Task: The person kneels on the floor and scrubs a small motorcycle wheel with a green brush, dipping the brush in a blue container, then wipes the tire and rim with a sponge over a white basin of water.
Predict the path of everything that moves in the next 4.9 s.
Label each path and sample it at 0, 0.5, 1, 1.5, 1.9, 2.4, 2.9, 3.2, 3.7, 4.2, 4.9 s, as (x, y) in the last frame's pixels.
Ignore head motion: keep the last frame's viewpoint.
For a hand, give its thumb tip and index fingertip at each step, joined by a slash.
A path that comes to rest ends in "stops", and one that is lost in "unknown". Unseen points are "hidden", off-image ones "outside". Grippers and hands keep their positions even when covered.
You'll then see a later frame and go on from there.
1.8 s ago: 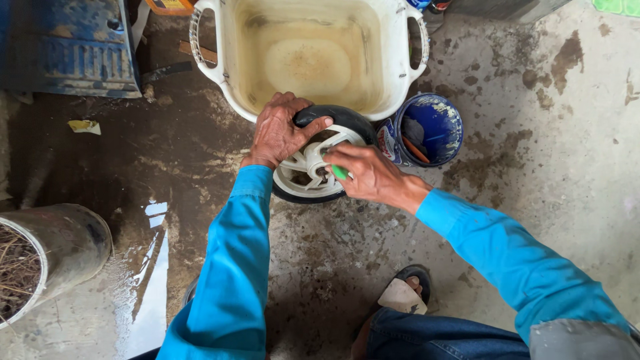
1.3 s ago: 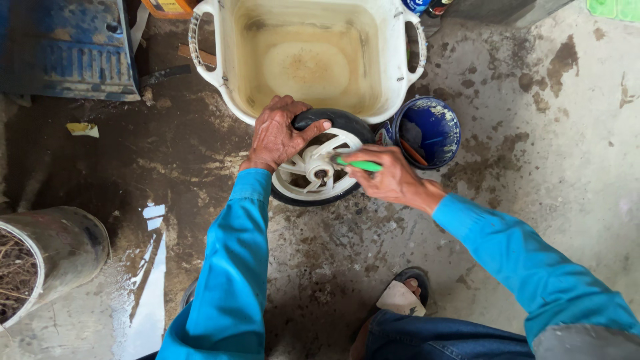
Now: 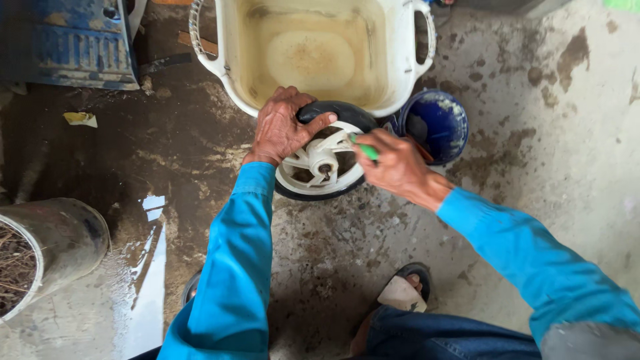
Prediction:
small wheel with white rim and black tire: (323, 151) (325, 150) (326, 151) (326, 149) (326, 150) (325, 150) (326, 150) (325, 150) (318, 157) (328, 135) (326, 139)
green-handled brush: (364, 149) (370, 151) (363, 160) (369, 163) (371, 162) (348, 156) (370, 161) (366, 164) (385, 163) (379, 153) (357, 135)
left hand: (334, 122)/(313, 105) (335, 119)/(315, 104) (335, 119)/(313, 103) (336, 120)/(316, 104) (336, 120)/(315, 104) (336, 120)/(313, 103) (336, 120)/(316, 104) (336, 120)/(315, 104) (302, 121)/(291, 98) (304, 118)/(287, 95) (321, 121)/(296, 104)
right hand: (359, 154)/(356, 147) (367, 155)/(366, 153) (359, 164)/(357, 158) (364, 162)/(363, 154) (365, 163)/(365, 157) (340, 162)/(336, 152) (363, 164)/(358, 154) (360, 165)/(357, 155) (380, 168)/(381, 158) (373, 159)/(372, 146) (349, 143)/(347, 140)

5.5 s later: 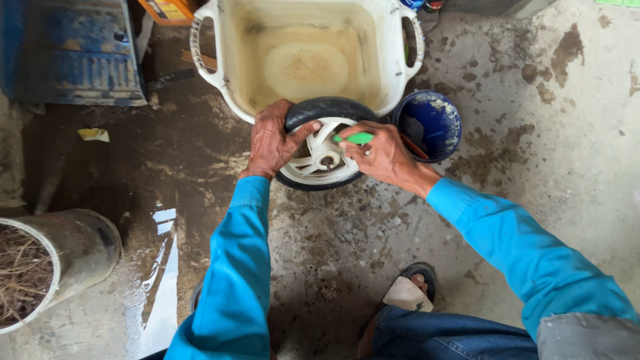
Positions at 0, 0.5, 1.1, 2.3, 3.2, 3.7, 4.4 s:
green-handled brush: (353, 139) (358, 143) (360, 170) (354, 172) (358, 180) (353, 142) (354, 148)
right hand: (349, 144)/(347, 141) (352, 149)/(351, 142) (358, 168)/(355, 168) (355, 174)/(355, 172) (359, 182)/(360, 174) (346, 147)/(345, 142) (347, 153)/(344, 145)

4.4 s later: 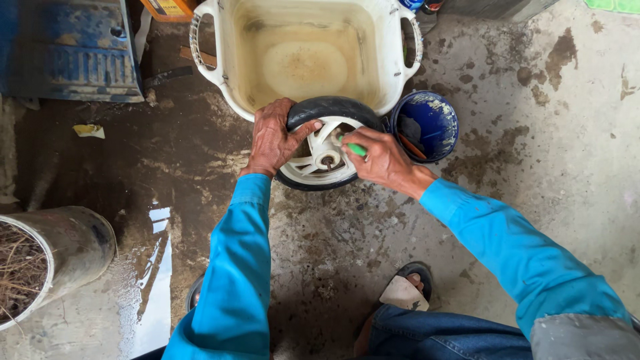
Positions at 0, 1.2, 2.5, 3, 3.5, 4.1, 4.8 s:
green-handled brush: (352, 147) (415, 119) (364, 173) (363, 154) (354, 152) (349, 157) (352, 178)
right hand: (345, 152)/(343, 144) (411, 121)/(409, 114) (363, 175)/(365, 178) (354, 158)/(351, 154) (346, 158)/(344, 147) (343, 161)/(338, 150) (345, 176)/(341, 177)

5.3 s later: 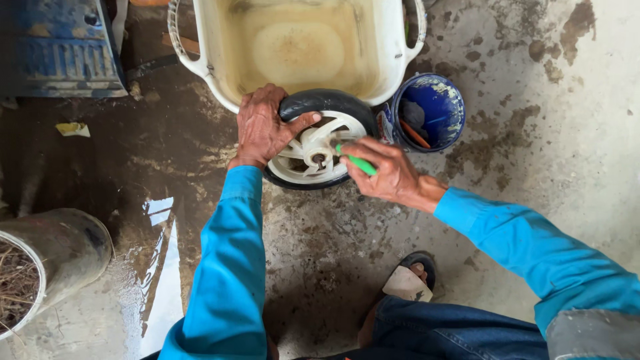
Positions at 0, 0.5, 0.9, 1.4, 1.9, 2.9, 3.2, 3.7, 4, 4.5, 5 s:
small wheel with white rim and black tire: (320, 139) (321, 139) (321, 139) (322, 139) (317, 135) (313, 127) (314, 133) stops
green-handled brush: (354, 159) (353, 140) (371, 141) (358, 127) (384, 123) (418, 97) (359, 134) (353, 129) (351, 129) (335, 145) (367, 161)
left hand: (319, 120)/(285, 109) (321, 121)/(289, 106) (321, 120)/(290, 105) (323, 121)/(290, 107) (312, 119)/(287, 105) (305, 116)/(279, 92) (308, 117)/(281, 103) (308, 119)/(281, 107) (308, 118)/(281, 105) (310, 119)/(283, 105) (313, 119)/(287, 108)
right hand: (346, 160)/(344, 150) (351, 151)/(353, 149) (367, 144)/(368, 141) (352, 131)/(358, 135) (376, 131)/(378, 128) (412, 99)/(425, 107) (357, 139)/(349, 131) (346, 135)/(344, 130) (346, 133)/(343, 129) (329, 150)/(323, 136) (363, 160)/(358, 148)

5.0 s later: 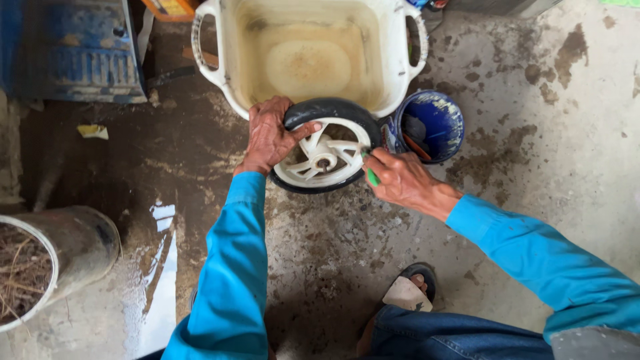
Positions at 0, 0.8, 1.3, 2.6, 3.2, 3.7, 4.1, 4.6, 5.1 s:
green-handled brush: (370, 171) (362, 175) (359, 177) (355, 155) (364, 162) (350, 185) (344, 189) (345, 181) (408, 134)
right hand: (366, 170)/(362, 159) (362, 177)/(358, 170) (360, 177)/(357, 175) (354, 156)/(351, 150) (361, 167)/(356, 160) (347, 183)/(344, 182) (348, 185)/(343, 175) (339, 185)/(336, 182) (402, 139)/(408, 130)

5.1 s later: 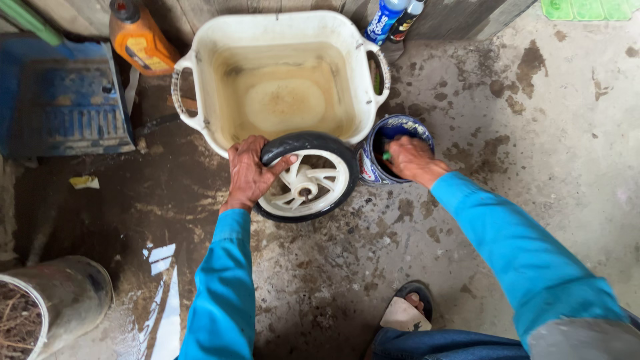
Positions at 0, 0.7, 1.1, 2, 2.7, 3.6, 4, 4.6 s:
pink and white scrub brush: hidden hidden hidden (386, 143) hidden (331, 151) (340, 158) (345, 166)
left hand: (295, 161)/(272, 154) (289, 176)/(265, 162) (285, 179)/(261, 165) (292, 163)/(267, 155) (291, 163)/(267, 155) (312, 177)/(297, 158) (323, 175)/(311, 150) (304, 183)/(295, 165)
right hand: (383, 161)/(388, 151) (375, 100)/(380, 88) (378, 89)/(376, 91) (380, 157)/(393, 138) (376, 157)/(386, 144) (333, 170)/(338, 129) (349, 166)/(347, 129) (353, 181)/(342, 139)

